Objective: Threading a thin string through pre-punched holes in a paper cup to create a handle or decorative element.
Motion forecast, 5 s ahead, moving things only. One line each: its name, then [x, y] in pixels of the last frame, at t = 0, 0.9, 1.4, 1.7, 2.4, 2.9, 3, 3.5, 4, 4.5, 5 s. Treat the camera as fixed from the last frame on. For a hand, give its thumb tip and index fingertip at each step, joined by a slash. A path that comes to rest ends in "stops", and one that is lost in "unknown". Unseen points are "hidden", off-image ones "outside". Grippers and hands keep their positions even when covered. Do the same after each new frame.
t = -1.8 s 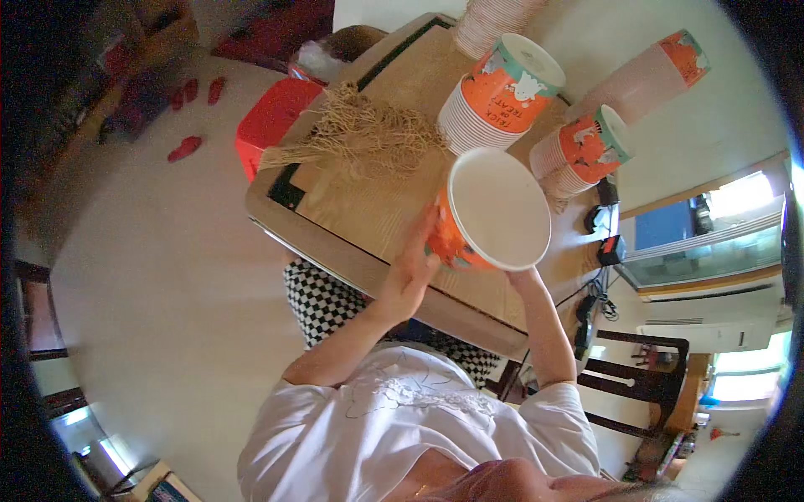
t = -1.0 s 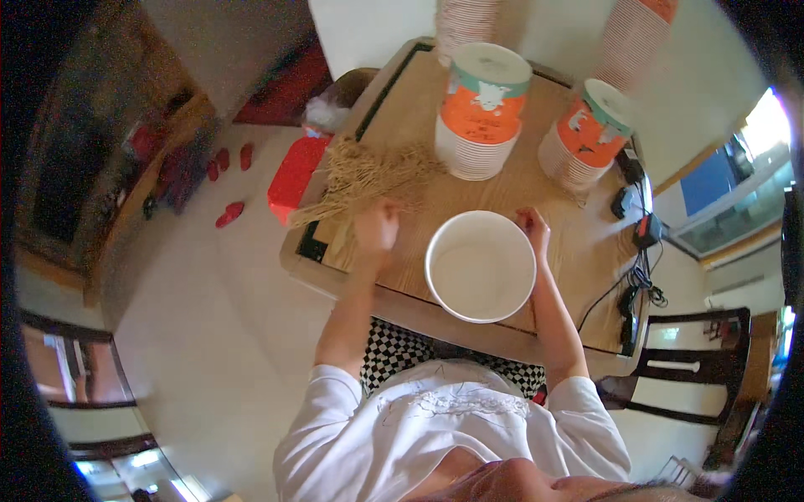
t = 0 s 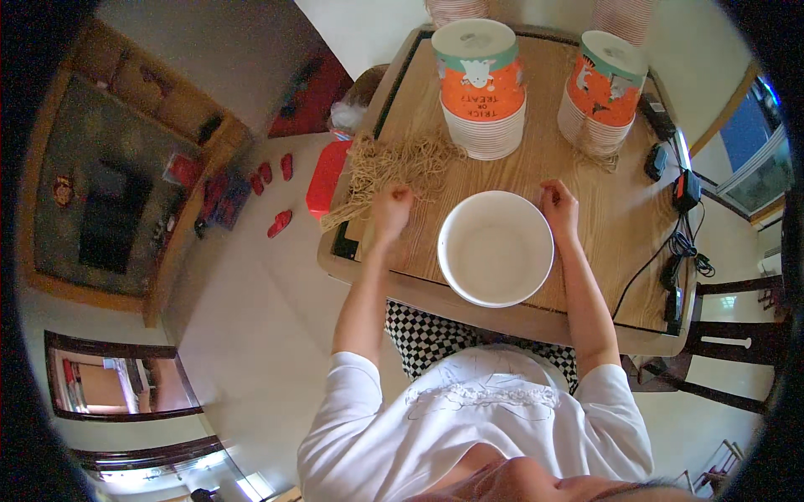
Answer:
thin tan twine string: hidden hidden [489, 241] [437, 239] [483, 289] [494, 298] [499, 300] [501, 290] [479, 266] [500, 235] [514, 238]
left hand: [413, 189]/[409, 190] [399, 194]/[399, 188] [473, 245]/[472, 235] [336, 240]/[329, 236] [477, 290]/[475, 285] [486, 303]/[485, 299] [488, 303]/[488, 298] [495, 296]/[496, 288] [475, 273]/[476, 265] [496, 238]/[490, 236] [509, 241]/[505, 238]
right hand: [552, 191]/[550, 188] [548, 176]/[543, 168] [518, 243]/[511, 220] [542, 221]/[545, 216] [496, 293]/[503, 287] [494, 302]/[511, 303] [499, 299]/[510, 297] [515, 296]/[514, 289] [551, 247]/[554, 230] [528, 222]/[525, 212] [528, 246]/[526, 237]

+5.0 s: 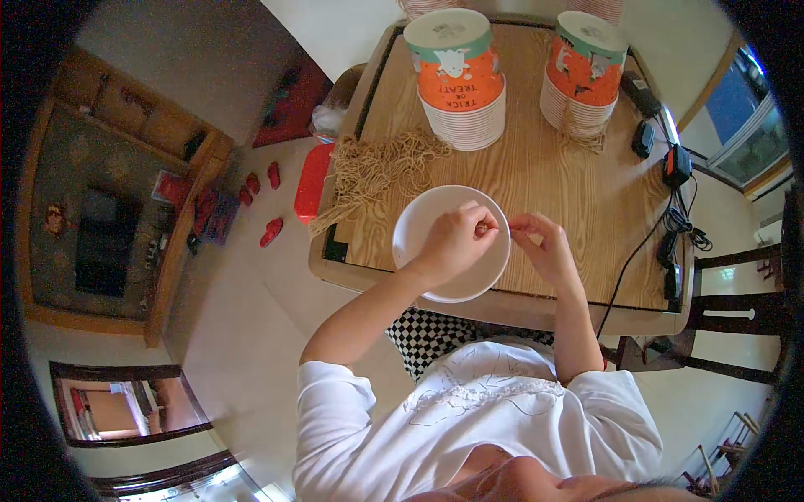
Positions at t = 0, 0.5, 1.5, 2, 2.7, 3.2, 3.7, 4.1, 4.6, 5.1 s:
orange paper cup with white interior: [455, 251] [454, 251] [483, 323] [479, 332] [480, 335] stops
thin tan twine string: [498, 228] [503, 228] [511, 257] [508, 260] [511, 263] [514, 265] [515, 267] [495, 277] [514, 270] [511, 266]
left hand: [493, 232]/[489, 230] [497, 232]/[493, 228] [503, 257]/[504, 254] [506, 269]/[511, 265] [508, 273]/[512, 271] [508, 271]/[512, 271] [506, 276]/[508, 274] [476, 282]/[479, 276] [503, 286]/[508, 273] [497, 269]/[502, 267]
right hand: [514, 234]/[511, 226] [511, 237]/[510, 227] [514, 254]/[512, 250] [514, 247]/[512, 244] [528, 219]/[532, 244] [519, 250]/[522, 260] [521, 252]/[529, 262] [511, 260]/[515, 264] [515, 265]/[512, 265] [517, 266]/[516, 264]

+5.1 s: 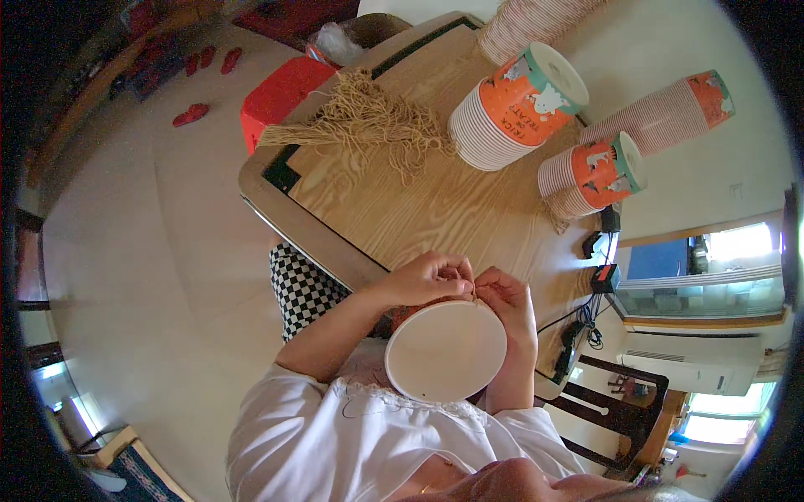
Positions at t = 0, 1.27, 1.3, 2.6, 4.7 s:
left hand: [469, 289]/[468, 288] [468, 290]/[470, 282] [467, 289]/[467, 282] [468, 275]/[475, 259] [471, 284]/[469, 278]
right hand: [475, 292]/[474, 290] [486, 291]/[490, 289] [486, 292]/[489, 290] [483, 306]/[490, 300] [508, 276]/[508, 276]

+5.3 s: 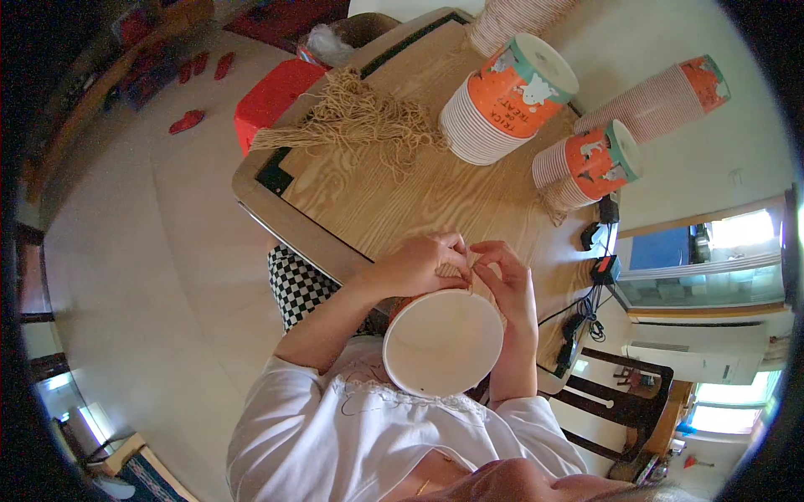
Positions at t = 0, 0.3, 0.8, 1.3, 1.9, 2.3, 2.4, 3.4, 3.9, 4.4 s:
left hand: [462, 282]/[463, 275] [469, 277]/[466, 279] [469, 271]/[470, 273] [465, 282]/[472, 275] [470, 283]/[473, 277] [468, 268]/[468, 262] [469, 264]/[467, 259] [468, 279]/[471, 267] [464, 280]/[465, 271] [460, 275]/[461, 269]
right hand: [473, 270]/[478, 265] [472, 283]/[479, 277] [474, 286]/[484, 281] [475, 282]/[484, 269] [476, 284]/[482, 281] [478, 281]/[484, 272] [474, 284]/[480, 272] unknown

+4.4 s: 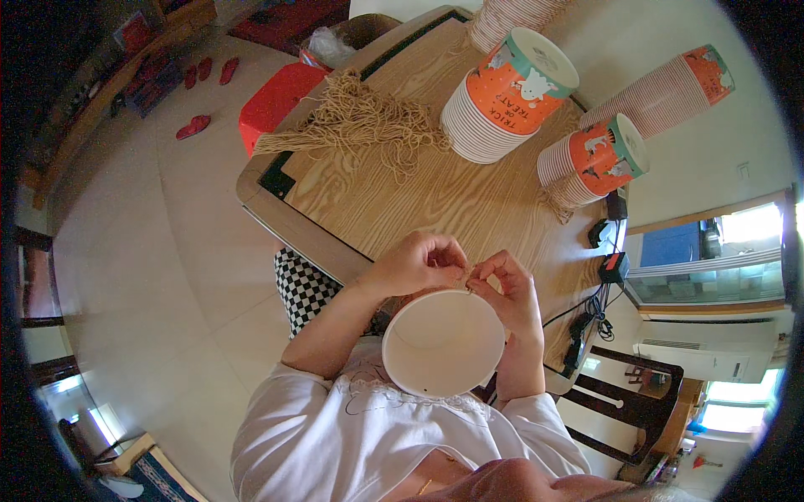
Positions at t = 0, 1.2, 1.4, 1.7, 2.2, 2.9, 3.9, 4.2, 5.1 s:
left hand: [461, 276]/[463, 269] [470, 275]/[468, 268] [471, 275]/[469, 268] [471, 274]/[469, 266] [472, 269]/[470, 266] [473, 265]/[467, 264] [473, 263]/[468, 267] [469, 258]/[465, 263] [463, 266]/[461, 268]

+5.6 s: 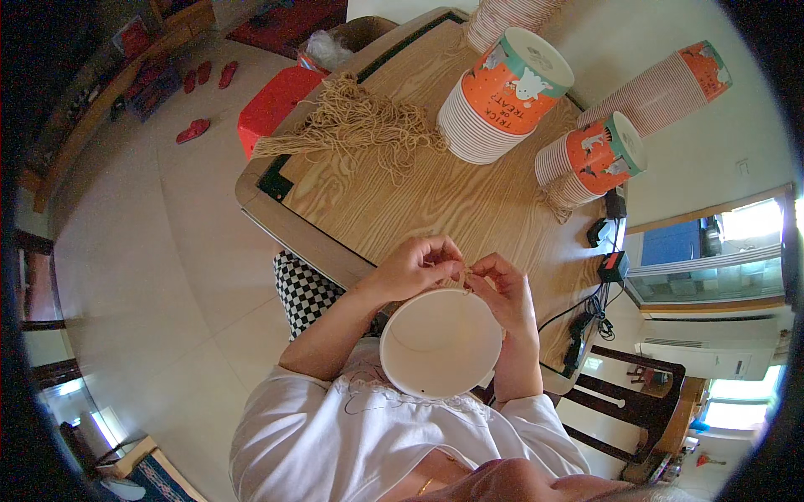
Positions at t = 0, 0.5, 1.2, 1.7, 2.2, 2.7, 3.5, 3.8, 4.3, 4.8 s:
right hand: [467, 280]/[471, 277] [467, 281]/[470, 277] [469, 280]/[471, 277] [467, 282]/[471, 280] [468, 283]/[472, 281] [469, 284]/[472, 280] [470, 273]/[469, 274] [475, 277]/[473, 278] [476, 271]/[476, 276] [473, 259]/[466, 266]

